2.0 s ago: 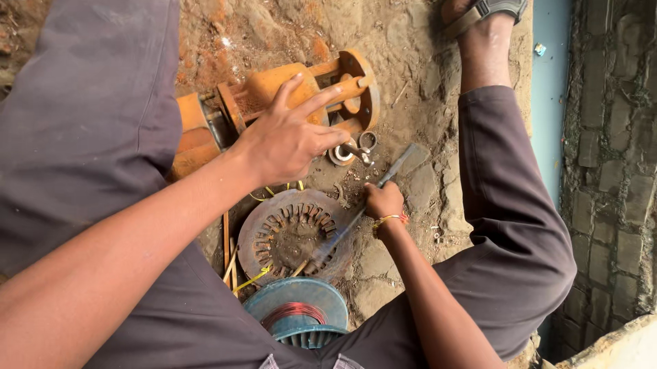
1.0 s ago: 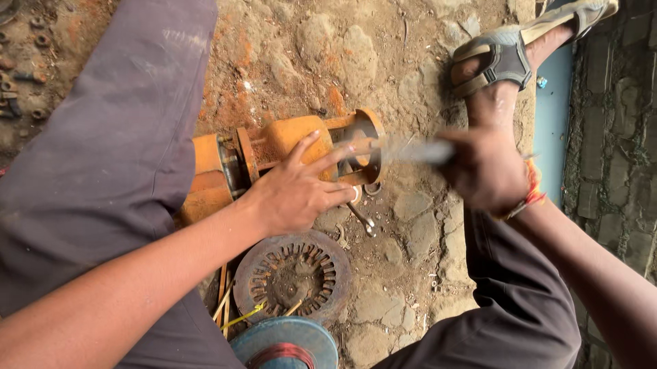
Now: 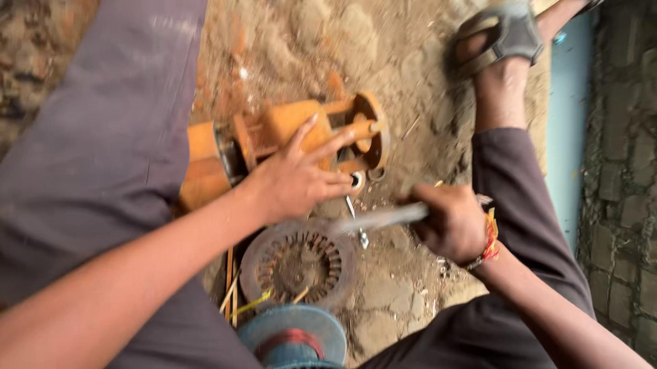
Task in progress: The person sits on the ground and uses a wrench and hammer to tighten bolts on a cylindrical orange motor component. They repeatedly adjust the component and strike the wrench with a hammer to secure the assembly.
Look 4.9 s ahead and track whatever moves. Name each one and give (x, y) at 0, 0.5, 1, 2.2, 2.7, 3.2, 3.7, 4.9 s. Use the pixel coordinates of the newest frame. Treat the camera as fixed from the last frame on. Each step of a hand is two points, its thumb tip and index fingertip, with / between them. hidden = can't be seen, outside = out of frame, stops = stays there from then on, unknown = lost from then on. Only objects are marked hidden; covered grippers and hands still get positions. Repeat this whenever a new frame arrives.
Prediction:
long metal rod with blue label: (416, 213) (352, 253) (363, 243) (363, 243) (359, 246) (361, 281) (375, 236) (350, 311)
small silver open-ended wrench: (354, 218) (348, 221) (337, 200) (330, 202) (344, 207) (348, 211) (346, 209) (382, 186)
left hand: (326, 192)/(353, 190) (315, 195)/(343, 192) (314, 178)/(349, 132) (337, 142)/(321, 118) (322, 202)/(349, 185) (314, 192)/(347, 179) (314, 183)/(347, 183) (316, 173)/(333, 111)
right hand: (409, 222)/(405, 212) (364, 249)/(364, 242) (337, 226)/(347, 230) (335, 222)/(342, 222) (352, 248)/(360, 211) (366, 279)/(372, 270) (377, 231)/(375, 225) (388, 194)/(389, 184)

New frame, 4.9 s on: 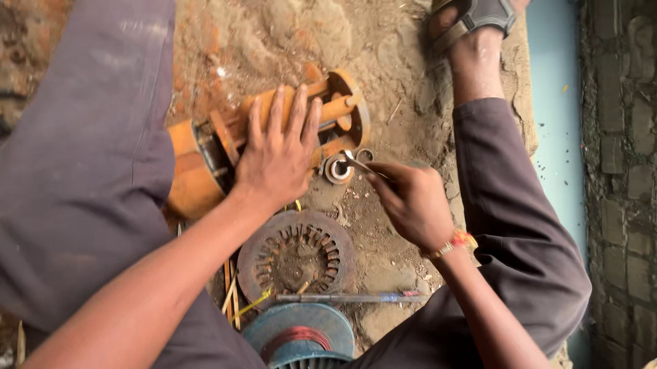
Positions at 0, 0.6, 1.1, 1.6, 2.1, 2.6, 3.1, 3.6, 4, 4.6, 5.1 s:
small silver open-ended wrench: (368, 169) hidden hidden (337, 175) (361, 186) (341, 200) (324, 213) (322, 184) (319, 155) (334, 155) (340, 169)
right hand: (374, 175)/(375, 167) (330, 132)/(341, 133) (335, 152)/(354, 153) (344, 199)/(347, 188) (375, 204)/(375, 201) (339, 134)/(360, 146) (340, 218)/(340, 215) (345, 162)/(354, 164) (327, 166)/(334, 160) (345, 164)/(360, 169) (321, 147)/(326, 143)

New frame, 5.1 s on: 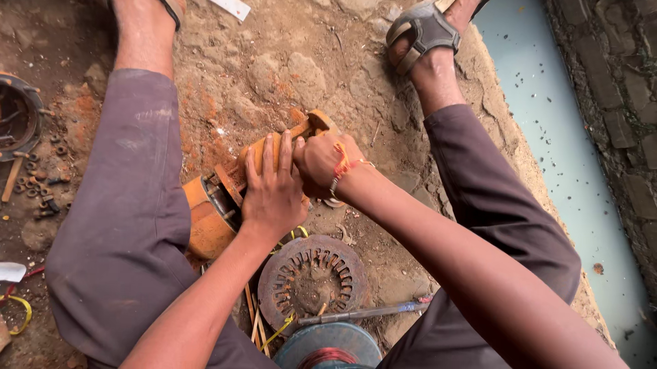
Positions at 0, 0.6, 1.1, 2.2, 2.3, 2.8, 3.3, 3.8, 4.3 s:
small silver open-ended wrench: (336, 194) (346, 206) hidden (346, 213) (362, 226) (342, 208) (322, 189) (340, 258) hidden
right hand: (315, 177)/(319, 172) (362, 224)/(366, 228) (321, 167)/(324, 160) (360, 234)/(357, 223) (369, 230)/(370, 227) (326, 165)/(334, 162) (335, 209)/(326, 192) (352, 269)/(352, 260) (322, 168)/(330, 161)

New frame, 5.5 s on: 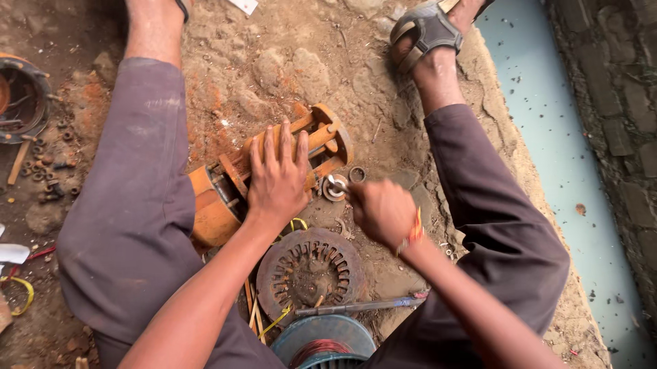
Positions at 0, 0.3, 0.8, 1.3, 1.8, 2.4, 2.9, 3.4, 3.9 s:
small silver open-ended wrench: (343, 188) (337, 187) (326, 185) (343, 252) (357, 253) stops
left hand: (301, 188)/(298, 131) (297, 182)/(300, 132) (302, 187)/(300, 133) (303, 189)/(301, 131) (292, 184)/(298, 132) (291, 188)/(296, 133) (295, 190)/(295, 133) (296, 191)/(295, 134) (289, 181)/(295, 133)
right hand: (355, 197)/(358, 204) (336, 165)/(344, 162) (332, 198)/(335, 193) (336, 222)/(344, 222) (316, 184)/(311, 180) (314, 184)/(307, 179) (312, 179)/(304, 173) (313, 185)/(304, 176) (318, 185)/(311, 179)

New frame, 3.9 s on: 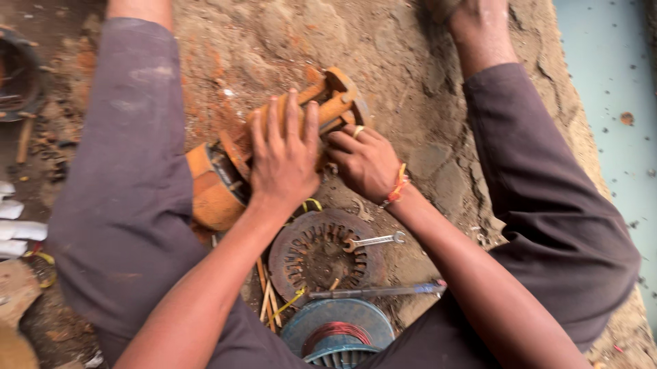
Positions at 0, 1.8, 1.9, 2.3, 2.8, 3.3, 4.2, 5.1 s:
orange cylindrical motor housing: (272, 147) hidden hidden (282, 119) stops

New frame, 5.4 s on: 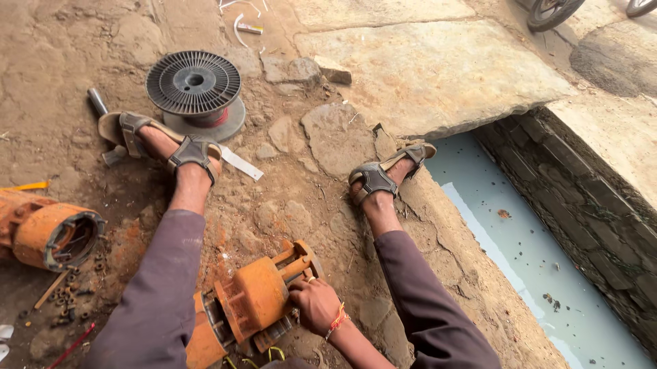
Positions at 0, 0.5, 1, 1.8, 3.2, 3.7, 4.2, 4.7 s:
orange cylindrical motor housing: (249, 300) (249, 300) (249, 300) (249, 300) (252, 293) (243, 297) (262, 298) (249, 291)
left hand: (233, 151)/(204, 141) (238, 152)/(209, 143) (304, 324)/(289, 306) (84, 274)/(60, 287) (259, 332)/(253, 256) (253, 326)/(235, 266) (282, 328)/(261, 264) (274, 310)/(256, 248)
right hand: (300, 307)/(294, 302) (299, 306)/(297, 298) (305, 295)/(304, 286) (323, 336)/(324, 328) (306, 277)/(319, 282) (288, 278)/(314, 270) (328, 298)/(336, 292) outside

